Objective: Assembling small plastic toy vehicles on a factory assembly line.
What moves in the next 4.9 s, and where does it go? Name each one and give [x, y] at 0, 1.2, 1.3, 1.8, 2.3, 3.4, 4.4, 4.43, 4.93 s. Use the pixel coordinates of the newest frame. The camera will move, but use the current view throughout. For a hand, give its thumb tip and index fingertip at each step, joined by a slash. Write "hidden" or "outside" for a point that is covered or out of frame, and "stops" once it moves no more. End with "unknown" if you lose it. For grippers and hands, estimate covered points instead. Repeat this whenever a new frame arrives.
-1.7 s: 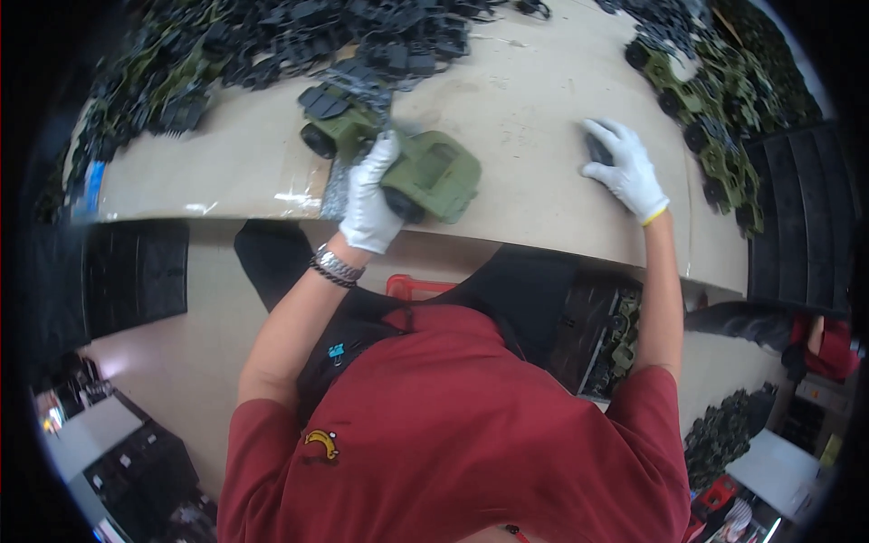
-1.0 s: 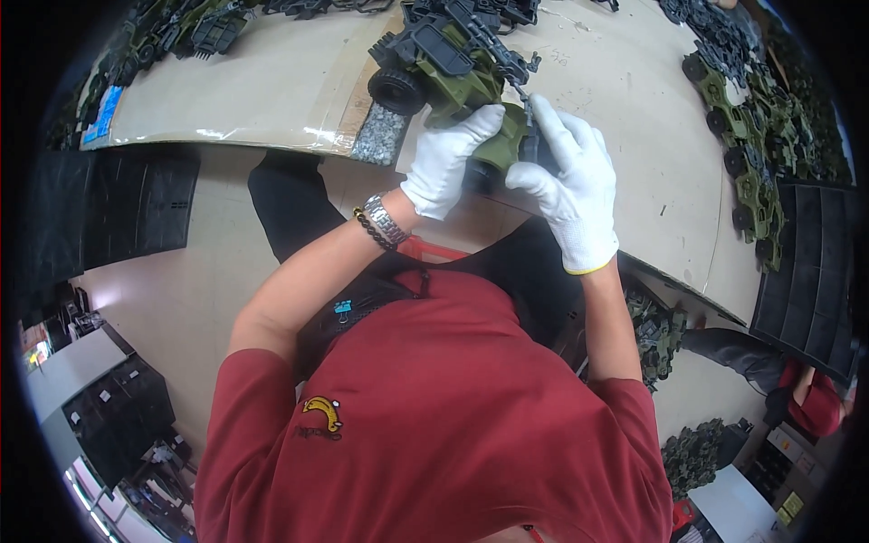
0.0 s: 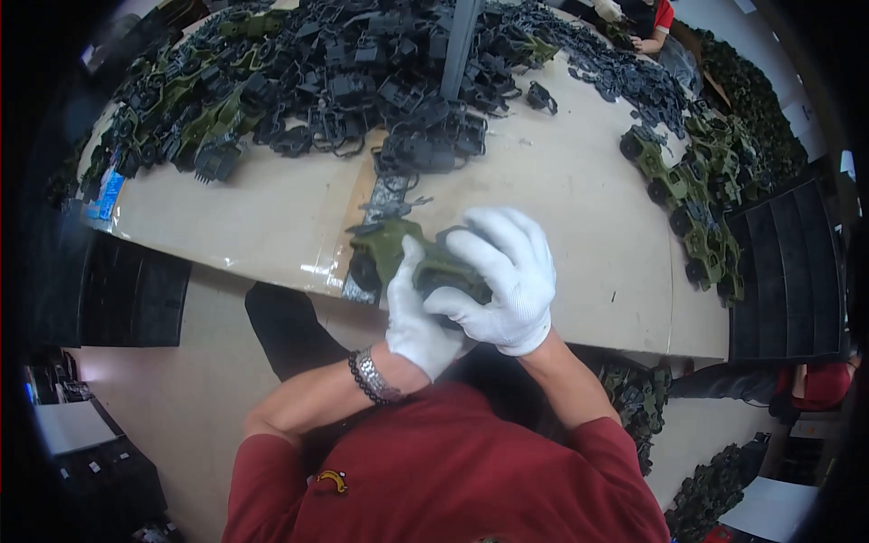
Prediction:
green toy jeep: [527, 52] [569, 49] [549, 108] [421, 247] [400, 259] [425, 261] [421, 213] [403, 203] hidden
black plastic hood part: [540, 98] [540, 98] [540, 98] [538, 97] [565, 167] [493, 284] [449, 206] [436, 201] hidden
left hand: [407, 238]/[456, 237] [446, 193]/[426, 110] [472, 221]/[450, 124] [408, 257]/[413, 232] [395, 268]/[401, 244] [448, 251]/[448, 228] [407, 209]/[422, 206] [370, 185]/[393, 188] [267, 99]/[288, 100]
right hand: [425, 305]/[458, 228] [590, 60]/[591, 66] [566, 118]/[566, 122] [550, 100]/[555, 82] [545, 174]/[561, 150] [482, 310]/[483, 257] [469, 288]/[463, 159] [487, 222]/[496, 125] [554, 113]/[560, 79]

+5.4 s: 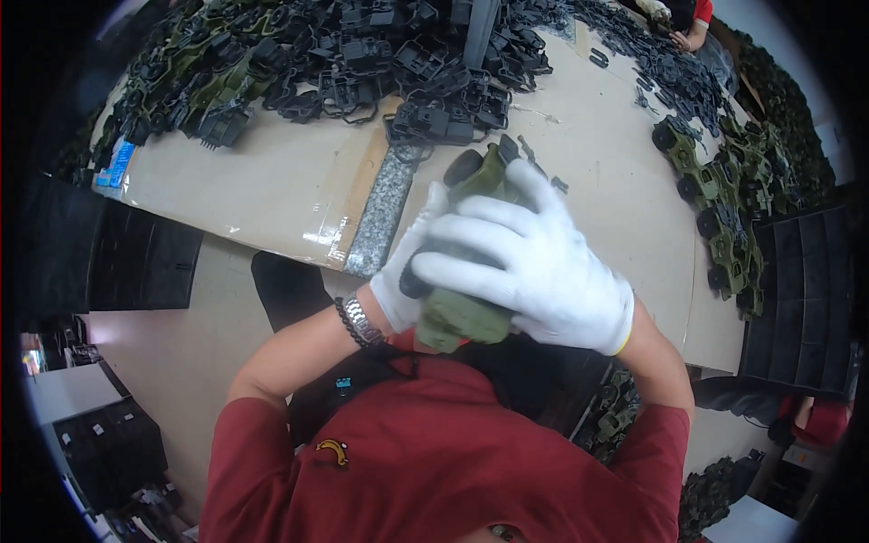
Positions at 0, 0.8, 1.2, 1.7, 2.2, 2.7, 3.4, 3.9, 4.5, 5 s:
green toy jeep: [475, 244] [386, 240] [443, 235] [459, 239] [448, 226] [440, 220] [459, 219] [147, 17] hidden hidden
black plastic hood part: hidden [555, 183] [574, 200] [599, 261] [526, 277] [526, 293] [530, 212] hidden hidden hidden
green toy jeep: [683, 156] [683, 156] [683, 156] [683, 156] [683, 156] [683, 156] [683, 156] [678, 146] [683, 149] [397, 197]
black plastic hood part: hidden [529, 96] [529, 96] [529, 96] [529, 96] [529, 96] [529, 96] [529, 96] [529, 96] [500, 100]
left hand: [430, 179]/[497, 175] [372, 206]/[431, 200] [428, 191]/[481, 194] [460, 215]/[474, 207] [479, 239]/[478, 220] [452, 226]/[469, 202] [457, 221]/[496, 221] [110, 62]/[146, 64] [471, 262]/[474, 239] [421, 232]/[444, 206]
right hand: [511, 282]/[444, 254] [562, 194]/[564, 187] [574, 210]/[573, 180] [572, 270]/[590, 231] [506, 299]/[525, 247] [487, 340]/[529, 246] [486, 310]/[513, 217] [682, 178]/[708, 146] [675, 189]/[710, 159] [511, 138]/[507, 98]

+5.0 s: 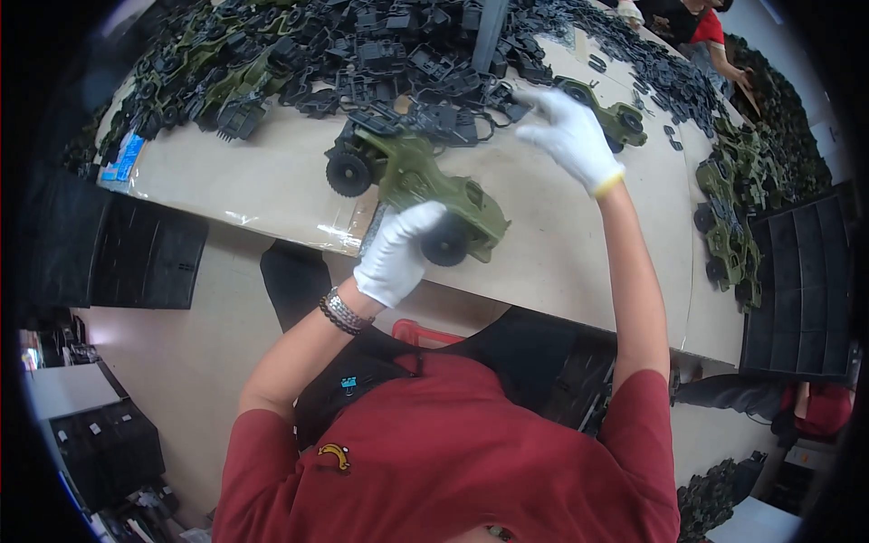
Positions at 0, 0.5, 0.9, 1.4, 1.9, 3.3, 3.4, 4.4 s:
green toy jeep: [414, 183] [399, 187] [435, 198] [439, 190] [440, 194] hidden hidden hidden
black plastic hood part: [506, 102] [558, 153] [563, 204] [513, 231] [506, 235] hidden hidden hidden
green toy jeep: [604, 115] [604, 115] [604, 115] [604, 115] [604, 115] [578, 132] [570, 134] [424, 200]
left hand: [439, 212]/[458, 192] [393, 175]/[421, 165] [438, 190]/[459, 180] [455, 205]/[466, 196] [465, 207]/[476, 199] [465, 170]/[468, 163] [497, 192]/[493, 182] [442, 223]/[442, 210]
right hand: [518, 133]/[514, 98] [552, 165]/[558, 136] [546, 222]/[560, 180] [488, 262]/[497, 202] [488, 267]/[494, 203] [602, 160]/[627, 129] [594, 167]/[621, 135] [592, 136]/[591, 117]

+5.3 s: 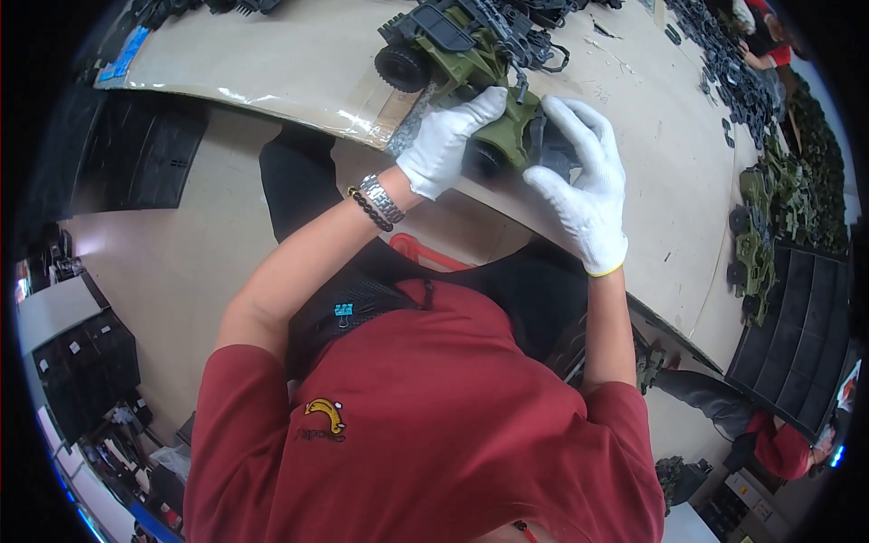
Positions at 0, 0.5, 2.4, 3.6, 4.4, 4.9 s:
green toy jeep: [472, 81] [476, 85] [612, 121] hidden hidden hidden
green toy jeep: hidden hidden [785, 122] [564, 88] [513, 83] [523, 94]
black plastic hood part: hidden hidden hidden hidden [606, 136] [590, 167]
left hand: [494, 91]/[506, 89] [497, 103]/[509, 91] [555, 161]/[554, 107] [555, 93]/[559, 84] [489, 54]/[523, 68] [535, 94]/[536, 85]
right hand: [523, 175]/[548, 106] [518, 183]/[539, 116] [592, 182]/[673, 125] [586, 158]/[604, 116] [593, 142]/[617, 110] [579, 186]/[595, 123]

